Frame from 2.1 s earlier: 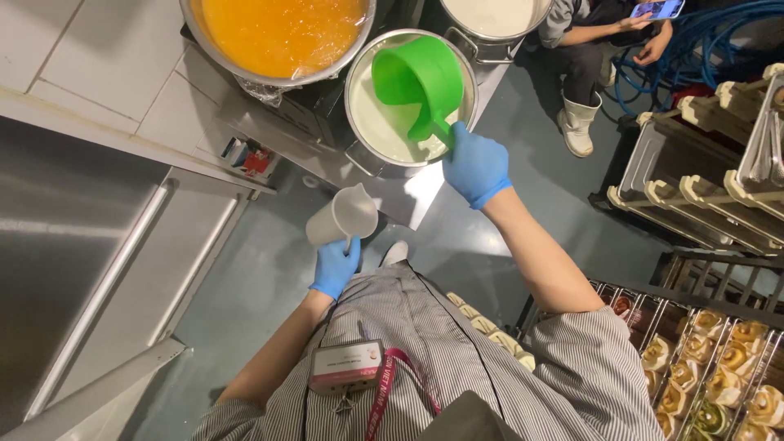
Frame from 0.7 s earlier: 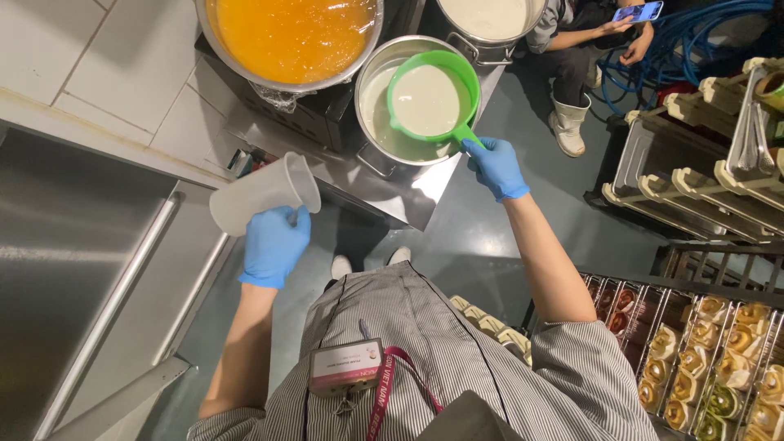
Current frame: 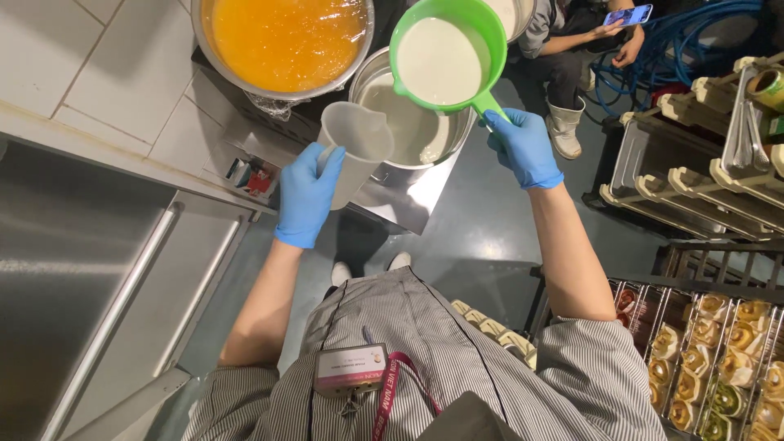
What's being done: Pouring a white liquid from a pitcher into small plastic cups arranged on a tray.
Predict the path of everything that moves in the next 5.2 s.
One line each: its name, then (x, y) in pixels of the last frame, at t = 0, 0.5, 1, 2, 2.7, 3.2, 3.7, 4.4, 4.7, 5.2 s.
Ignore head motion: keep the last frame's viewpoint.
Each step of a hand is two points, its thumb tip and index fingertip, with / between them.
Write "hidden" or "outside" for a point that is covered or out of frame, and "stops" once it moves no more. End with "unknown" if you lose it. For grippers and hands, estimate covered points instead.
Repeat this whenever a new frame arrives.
green plastic scoop: (448, 53) (454, 39) (454, 32) (448, 35) (435, 37) (423, 39) (423, 36) (421, 64) (402, 94) (400, 97)
translucent plastic pitcher: (352, 147) (378, 115) (391, 103) (390, 114) (389, 116) (387, 119) (386, 118) (353, 142) (347, 149) (391, 157)
left hand: (341, 151)/(334, 161) (370, 118)/(349, 136) (375, 108)/(356, 132) (360, 110)/(344, 137) (355, 110)/(345, 139) (351, 116)/(344, 140) (347, 121)/(340, 147) (306, 165)/(306, 188) (298, 176)/(304, 185) (340, 171)/(335, 191)
right hand: (488, 113)/(484, 128) (504, 102)/(499, 114) (507, 89)/(505, 98) (508, 92)/(513, 86) (501, 101)/(513, 92) (494, 109)/(512, 95) (499, 98)/(511, 86) (474, 108)/(475, 103) (450, 135)/(452, 119) (454, 155)/(462, 132)

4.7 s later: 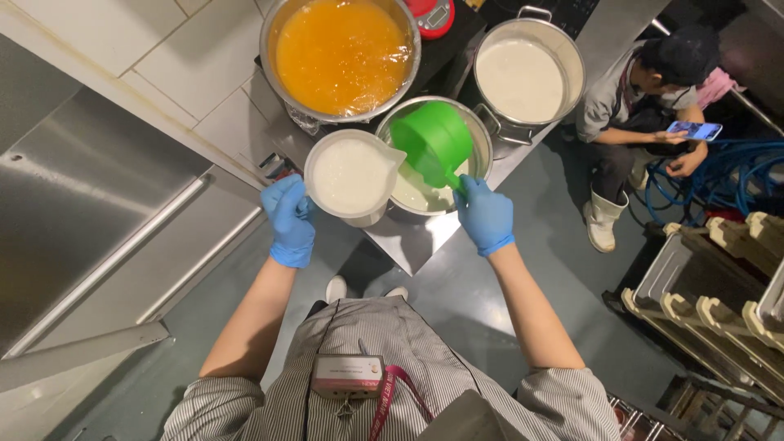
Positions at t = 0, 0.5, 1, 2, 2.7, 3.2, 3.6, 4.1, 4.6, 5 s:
translucent plastic pitcher: (352, 176) (386, 196) (418, 304) (482, 438) (514, 434) outside outside outside stops
left hand: (298, 187)/(302, 196) (335, 195)/(325, 211) (381, 271)/(368, 278) (494, 398)/(484, 389) (539, 413)/(530, 406) outside/(531, 427) outside/(536, 433) outside/(542, 437) stops
right hand: (455, 193)/(462, 179) (453, 213)/(466, 194) (456, 408)/(460, 399) outside outside outside outside outside stops

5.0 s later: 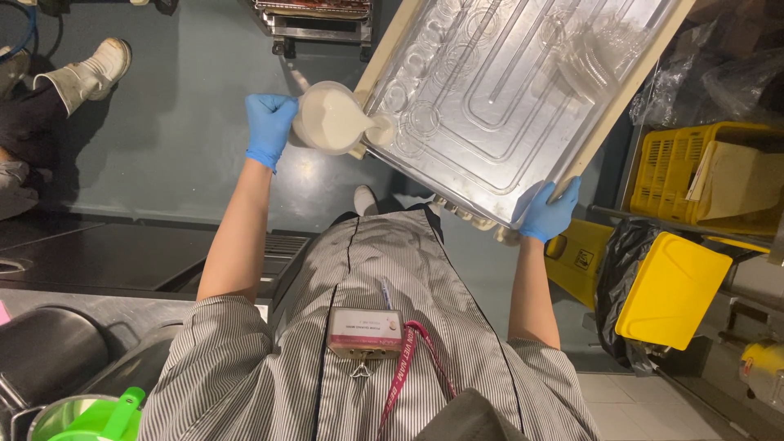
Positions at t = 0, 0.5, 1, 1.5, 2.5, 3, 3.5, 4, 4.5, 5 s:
translucent plastic pitcher: (327, 118) (329, 114) (342, 90) (356, 79) (350, 78) (349, 77) (349, 77) (354, 63) (377, 44) (378, 44)
left hand: (293, 102)/(285, 123) (290, 100)/(279, 120) (300, 69)/(297, 90) (321, 56)/(308, 79) (320, 46)/(310, 75) (321, 46)/(310, 75) (322, 45)/(312, 74) (319, 27)/(320, 53) (369, 11)/(341, 46) (368, 17)/(340, 43)

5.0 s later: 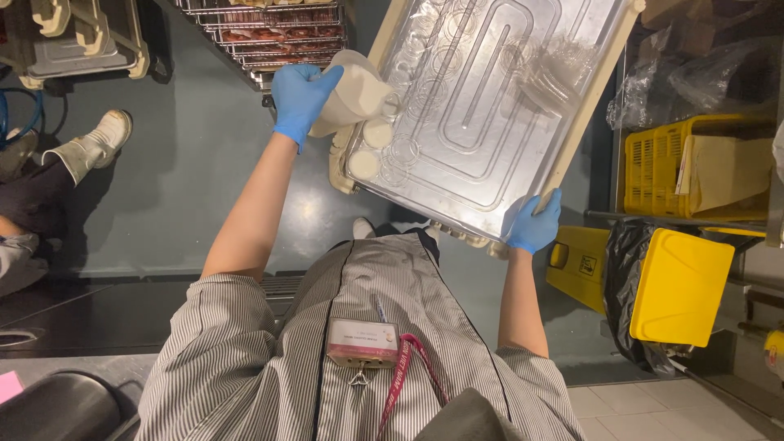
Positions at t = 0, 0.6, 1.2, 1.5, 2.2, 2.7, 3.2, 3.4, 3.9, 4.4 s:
translucent plastic pitcher: (350, 92) (344, 93) (343, 93) (342, 92) (359, 74) (368, 64) (366, 63) (362, 62) stops
left hand: (338, 71)/(316, 95) (334, 72)/(317, 92) (332, 72)/(315, 93) (333, 71)/(316, 92) (335, 46)/(323, 77) (357, 38)/(335, 63) (356, 37)/(339, 56) stops

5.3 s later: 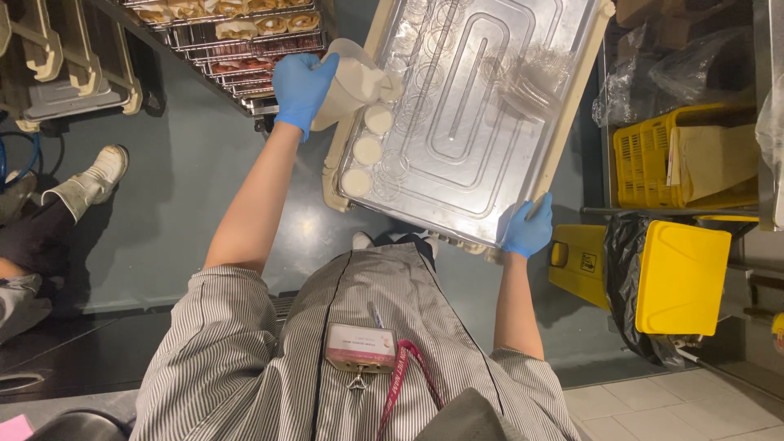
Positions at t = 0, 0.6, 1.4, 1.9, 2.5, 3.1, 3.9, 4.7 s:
translucent plastic pitcher: (347, 82) (361, 61) (368, 48) (367, 45) (369, 42) (368, 42) (365, 38) (371, 25)
left hand: (334, 56)/(319, 81) (339, 35)/(331, 63) (360, 28)/(344, 45) (359, 27)/(343, 40) (361, 22)/(346, 35) (360, 22)/(344, 33) (358, 18)/(341, 32) outside/(343, 25)
right hand: (529, 201)/(549, 192) (530, 200)/(551, 192) (531, 199)/(553, 189) (541, 173)/(562, 172) (541, 170)/(557, 170) (540, 170)/(552, 172) stops

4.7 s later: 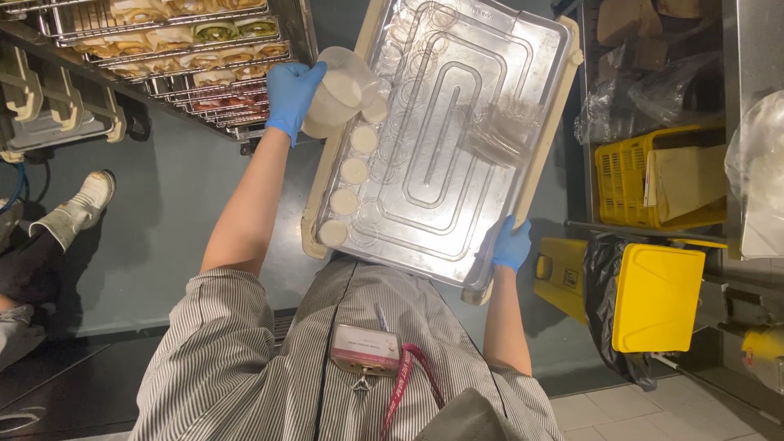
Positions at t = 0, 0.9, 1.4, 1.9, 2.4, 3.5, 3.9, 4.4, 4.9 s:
translucent plastic pitcher: (339, 89) (354, 69) (353, 71) (351, 68) (350, 69) (353, 70) (347, 66) (357, 29) (361, 24)
left hand: (322, 65)/(312, 91) (348, 47)/(331, 65) (348, 48)/(331, 59) (346, 48)/(330, 62) (345, 49)/(329, 61) (347, 51)/(331, 64) (330, 41)/(317, 69) (349, 6)/(333, 22) (358, 2)/(342, 17)

